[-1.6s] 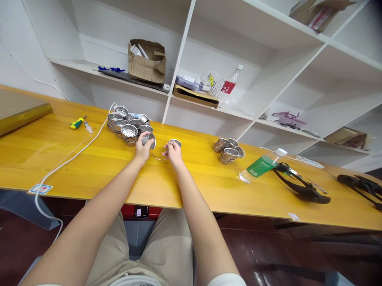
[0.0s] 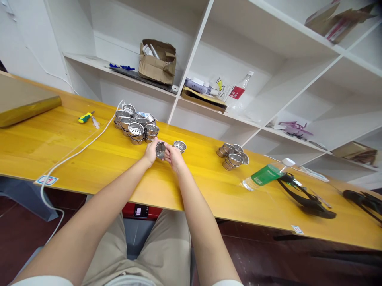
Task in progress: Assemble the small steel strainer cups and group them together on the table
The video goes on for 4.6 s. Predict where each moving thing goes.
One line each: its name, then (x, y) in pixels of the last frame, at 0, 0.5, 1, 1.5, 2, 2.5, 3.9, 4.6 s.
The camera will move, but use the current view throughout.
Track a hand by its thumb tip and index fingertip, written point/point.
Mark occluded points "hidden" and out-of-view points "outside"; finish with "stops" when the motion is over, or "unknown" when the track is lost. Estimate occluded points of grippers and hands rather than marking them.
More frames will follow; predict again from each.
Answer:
left hand: (158, 135)/(163, 144) (158, 137)/(163, 147) (154, 134)/(161, 145) (158, 135)/(166, 147) (166, 152)/(165, 143) stops
right hand: (164, 141)/(169, 154) (162, 141)/(167, 153) (163, 145)/(166, 144) (164, 146)/(168, 147) (166, 147)/(172, 149) (165, 147)/(172, 152) stops

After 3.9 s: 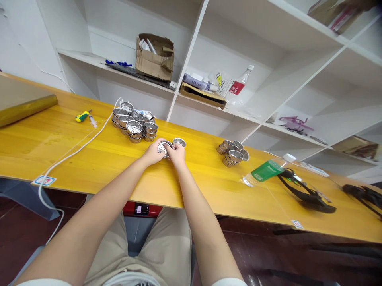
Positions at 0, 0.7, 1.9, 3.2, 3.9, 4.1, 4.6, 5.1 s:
small steel strainer cup: (165, 149) (164, 150) (143, 144) (146, 145) (147, 144) (148, 143) (149, 140) (148, 137)
small steel strainer cup: (179, 143) (179, 143) (179, 143) (170, 140) (168, 140) stops
left hand: (163, 153)/(166, 143) (164, 152)/(167, 143) (144, 139)/(145, 139) (154, 148)/(151, 136) (148, 149)/(150, 139) (147, 148)/(150, 141) (147, 149)/(154, 147) (153, 153)/(157, 151)
right hand: (164, 145)/(173, 150) (164, 145)/(173, 151) (145, 144)/(147, 148) (165, 142)/(170, 145) (163, 143)/(168, 146) stops

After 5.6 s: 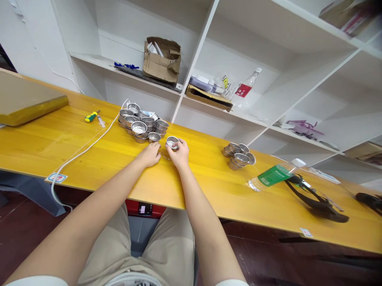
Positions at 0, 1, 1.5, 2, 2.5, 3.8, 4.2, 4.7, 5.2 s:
small steel strainer cup: (173, 142) (163, 141) (164, 142) (163, 144) (158, 141) (162, 142) stops
thin wire handle: hidden (168, 158) (168, 158) (168, 158) (165, 155) (168, 150) (167, 149) (167, 149) hidden
left hand: (159, 154)/(162, 149) (163, 132)/(165, 137) (161, 133)/(166, 139) (154, 133)/(167, 139) (151, 131)/(164, 136) (165, 131)/(164, 137) (166, 133)/(164, 136) stops
right hand: (167, 145)/(172, 147) (174, 127)/(170, 130) (173, 132)/(170, 134) (174, 144)/(171, 146) (167, 158)/(167, 160) (174, 131)/(172, 141) (171, 132)/(172, 141) stops

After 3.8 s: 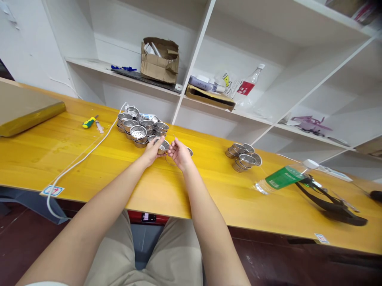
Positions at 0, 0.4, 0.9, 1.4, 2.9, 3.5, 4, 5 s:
small steel strainer cup: (163, 147) (163, 146) (163, 146) (163, 147) (166, 150) (166, 149) (162, 144) (155, 137)
small steel strainer cup: (190, 152) (190, 152) (190, 152) (190, 152) (190, 152) (190, 152) (190, 152) (182, 147)
left hand: (165, 136)/(164, 141) (166, 138)/(165, 140) (166, 138)/(165, 140) (168, 139)/(166, 140) (166, 139)/(165, 145) (160, 135)/(166, 144) (167, 158)/(164, 162) (167, 147)/(165, 153)
right hand: (175, 135)/(174, 145) (172, 136)/(173, 146) (172, 137)/(173, 146) (171, 138)/(172, 147) (168, 139)/(172, 151) (169, 147)/(173, 148) unknown

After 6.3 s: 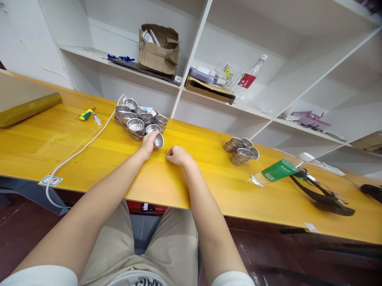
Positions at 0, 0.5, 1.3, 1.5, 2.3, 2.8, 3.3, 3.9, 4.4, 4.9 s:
left hand: (158, 130)/(158, 134) (160, 131)/(159, 135) (164, 133)/(161, 138) (164, 134)/(162, 139) (161, 130)/(163, 138) (159, 129)/(162, 140) (163, 132)/(163, 143) (163, 133)/(164, 143) (163, 133)/(165, 145) (161, 131)/(164, 141)
right hand: (168, 158)/(169, 160) (171, 148)/(171, 149) (176, 133)/(178, 144) (176, 132)/(177, 143) (173, 132)/(175, 141) (169, 136)/(172, 144) (165, 139)/(172, 146) (164, 139)/(170, 146) stops

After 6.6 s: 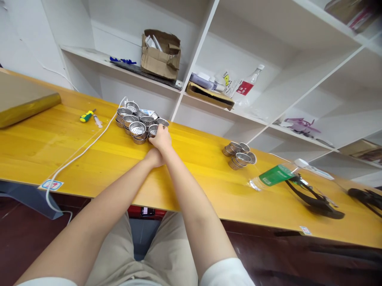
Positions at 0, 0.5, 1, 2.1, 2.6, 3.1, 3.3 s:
stack of steel strainer cups: (241, 161) (241, 161) (241, 161) (216, 153) (194, 143) (211, 149) (207, 151)
right hand: (150, 138)/(156, 128) (152, 136)/(157, 128) (152, 138)/(156, 129) (212, 152)/(215, 153) (189, 145)/(192, 146) (205, 149)/(207, 150) (200, 150)/(205, 150)

